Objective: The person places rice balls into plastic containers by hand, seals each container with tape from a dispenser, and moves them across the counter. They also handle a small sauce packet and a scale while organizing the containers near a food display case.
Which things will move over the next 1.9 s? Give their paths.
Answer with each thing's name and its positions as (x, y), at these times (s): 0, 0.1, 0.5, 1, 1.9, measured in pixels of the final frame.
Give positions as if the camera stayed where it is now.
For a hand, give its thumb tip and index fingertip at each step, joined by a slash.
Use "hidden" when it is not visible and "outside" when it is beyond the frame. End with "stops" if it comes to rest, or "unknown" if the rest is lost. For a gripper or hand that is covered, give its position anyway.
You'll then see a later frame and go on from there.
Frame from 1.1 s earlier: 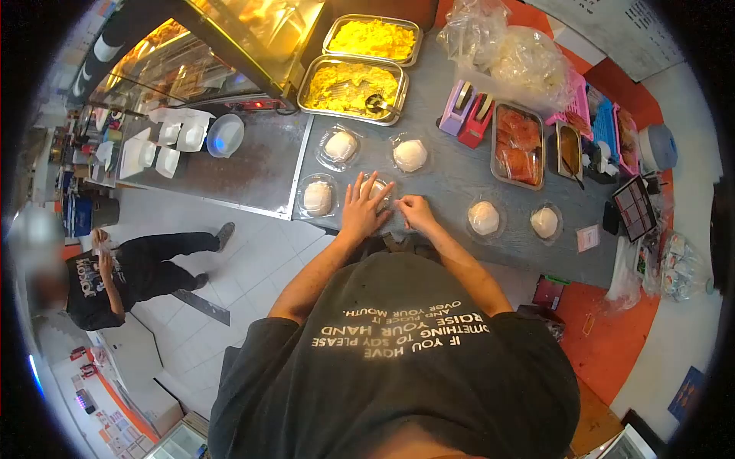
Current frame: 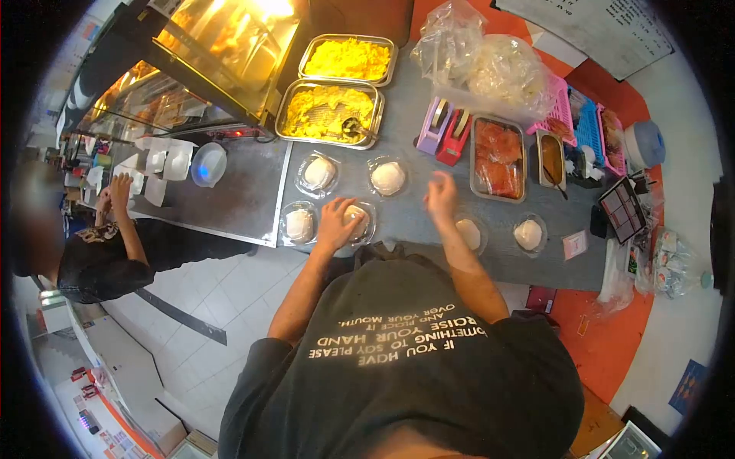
clear plastic container with rice ball: (356, 220) (354, 222) (367, 228) (373, 226) (373, 226)
strip of clear tape: hidden hidden hidden (440, 155) (368, 248)
left hand: (364, 220)/(355, 199) (359, 218)/(348, 203) (341, 231)/(347, 227) (353, 242)/(354, 242) (358, 243)/(359, 245)
right hand: (430, 183)/(435, 172) (453, 159)/(465, 154) (457, 145)/(455, 146) (444, 158)/(444, 158) (374, 246)/(375, 255)

